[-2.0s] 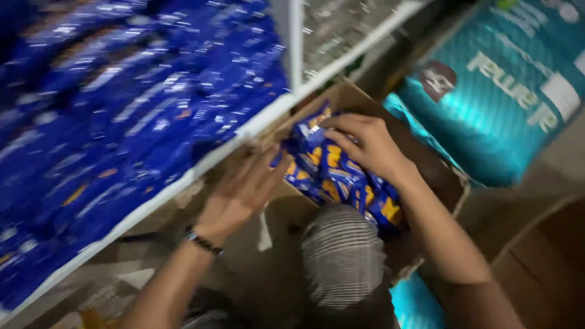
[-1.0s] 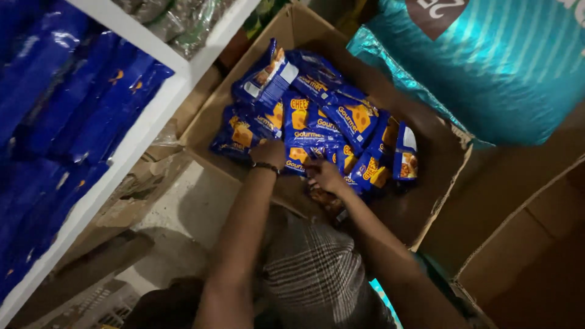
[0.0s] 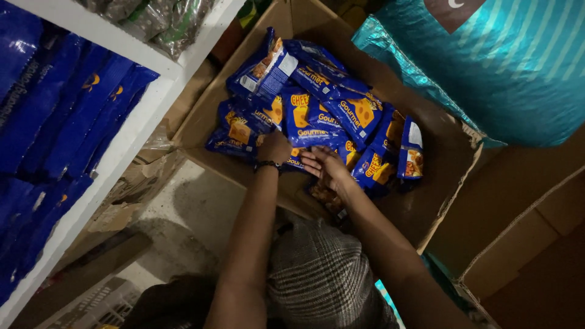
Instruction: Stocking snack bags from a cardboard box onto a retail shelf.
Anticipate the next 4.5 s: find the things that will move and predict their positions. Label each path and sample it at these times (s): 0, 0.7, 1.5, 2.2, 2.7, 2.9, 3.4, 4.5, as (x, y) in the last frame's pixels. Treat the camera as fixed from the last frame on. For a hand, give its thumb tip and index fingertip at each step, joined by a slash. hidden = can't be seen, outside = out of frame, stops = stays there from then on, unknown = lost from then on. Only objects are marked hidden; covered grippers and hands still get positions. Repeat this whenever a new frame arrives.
blue Cheesemiss Gourmet bag: (296, 157) (296, 136) (188, 177) outside outside outside outside outside
left hand: (289, 143)/(283, 140) (287, 124)/(273, 117) (168, 185)/(156, 157) outside outside outside outside outside/(5, 261)
right hand: (315, 149)/(311, 147) (302, 153)/(298, 163) (233, 177)/(219, 141) (47, 286)/(21, 267) outside outside (32, 242)/(19, 223) outside

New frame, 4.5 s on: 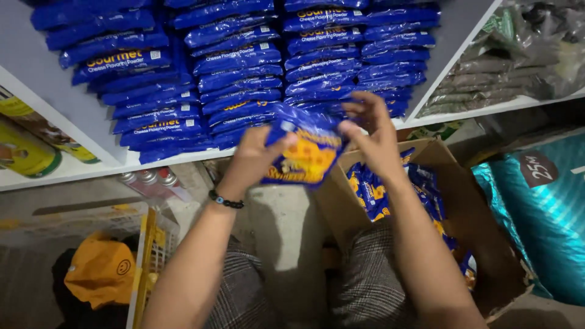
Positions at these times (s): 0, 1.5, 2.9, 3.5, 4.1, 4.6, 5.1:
blue Cheesemiss Gourmet bag: (304, 149) (294, 174) (317, 149) (308, 178) (294, 134) (303, 132) (308, 127)
left hand: (297, 142)/(297, 144) (299, 145)/(297, 143) (270, 142)/(266, 144) (310, 168)/(302, 172) (271, 123)/(284, 117) (291, 141)/(295, 131) (303, 156)/(299, 132)
right hand: (335, 131)/(344, 104) (303, 155)/(302, 150) (358, 116)/(356, 119) (326, 140)/(323, 142) (323, 150)/(322, 123) (334, 141)/(336, 119) (332, 143)/(333, 110)

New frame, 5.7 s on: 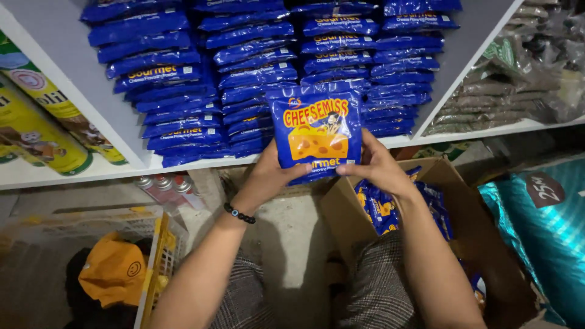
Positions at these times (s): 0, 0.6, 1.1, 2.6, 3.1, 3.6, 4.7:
blue Cheesemiss Gourmet bag: (316, 133) (288, 99) outside outside outside outside hidden
left hand: (311, 167)/(305, 129) (269, 134)/(246, 98) outside outside outside (296, 140)/(323, 116) (401, 239)/(400, 239)
right hand: (339, 167)/(339, 134) (319, 140)/(323, 98) outside outside outside (366, 154)/(360, 136) (406, 268)/(408, 266)

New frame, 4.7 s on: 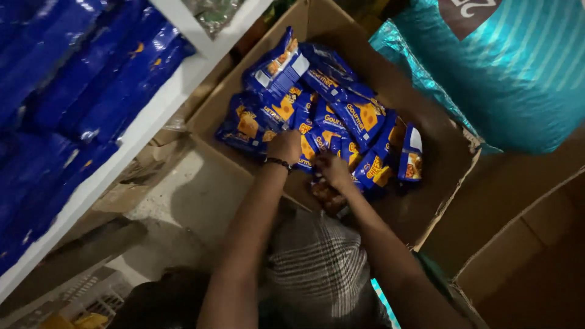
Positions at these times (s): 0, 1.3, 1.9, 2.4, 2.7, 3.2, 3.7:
blue Cheesemiss Gourmet bag: (306, 146) (312, 137) (311, 134) (296, 132) (267, 128) (28, 188) (20, 194)
left hand: (294, 140)/(295, 140) (301, 148)/(298, 136) (295, 138)/(294, 137) (281, 130)/(281, 125) (223, 146)/(229, 129) outside outside
right hand: (318, 160)/(320, 155) (311, 169)/(321, 147) (307, 167)/(315, 144) (310, 149)/(308, 143) (302, 110)/(305, 91) (95, 97)/(95, 85) (58, 107)/(64, 99)

